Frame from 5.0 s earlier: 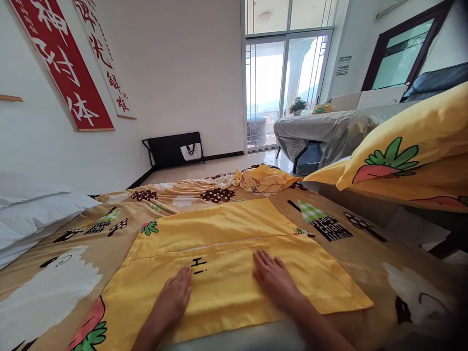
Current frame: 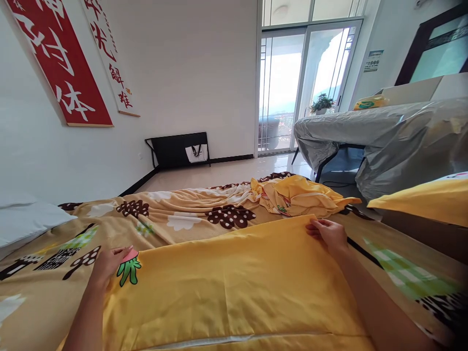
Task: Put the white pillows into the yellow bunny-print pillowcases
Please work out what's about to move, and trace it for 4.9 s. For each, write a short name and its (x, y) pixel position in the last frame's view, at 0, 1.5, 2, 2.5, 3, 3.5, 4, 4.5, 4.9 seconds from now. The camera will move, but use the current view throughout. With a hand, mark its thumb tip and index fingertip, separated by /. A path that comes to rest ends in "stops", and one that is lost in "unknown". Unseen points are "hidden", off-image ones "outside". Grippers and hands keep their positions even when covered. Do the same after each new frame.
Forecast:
yellow carrot-print pillowcase: (227, 297) (226, 298) (226, 298) (228, 311) stops
left hand: (132, 247)/(128, 253) (122, 240)/(119, 240) (121, 241)/(119, 241) (172, 240)/(172, 229) (219, 261)/(220, 247) (144, 277)/(141, 264) (226, 293)/(226, 270) (144, 306)/(149, 282) (133, 314)/(146, 293)

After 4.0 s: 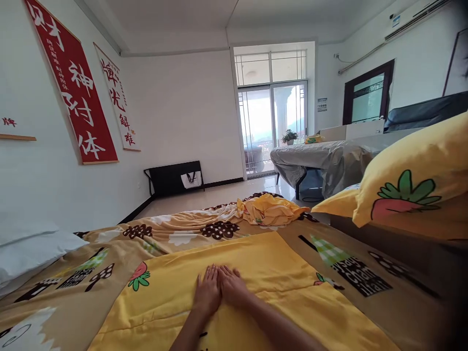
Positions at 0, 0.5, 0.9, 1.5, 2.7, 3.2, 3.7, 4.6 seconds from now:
left hand: (218, 281)/(218, 268) (158, 299)/(159, 285) (149, 307)/(157, 294) (152, 301)/(154, 287) (196, 286)/(195, 273) (193, 287)/(192, 274) (193, 287)/(191, 274) (208, 267)/(209, 258)
right hand: (223, 278)/(218, 268) (268, 265)/(268, 254) (277, 264)/(277, 253) (278, 264)/(277, 253) (243, 272)/(243, 260) (258, 267)/(258, 256) (258, 267)/(259, 256) (217, 266)/(215, 258)

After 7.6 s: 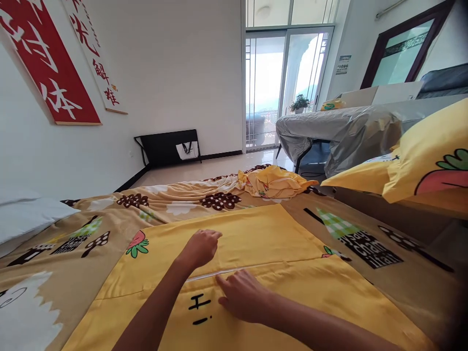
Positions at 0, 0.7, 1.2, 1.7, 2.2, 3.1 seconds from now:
left hand: (217, 246)/(223, 241) (222, 274)/(226, 250) (219, 256)/(215, 243) (212, 253)/(214, 243) unknown
right hand: (225, 295)/(224, 292) (229, 295)/(222, 282) (228, 295)/(229, 299) (226, 310)/(233, 315) (227, 319)/(233, 320) (225, 309)/(228, 312)

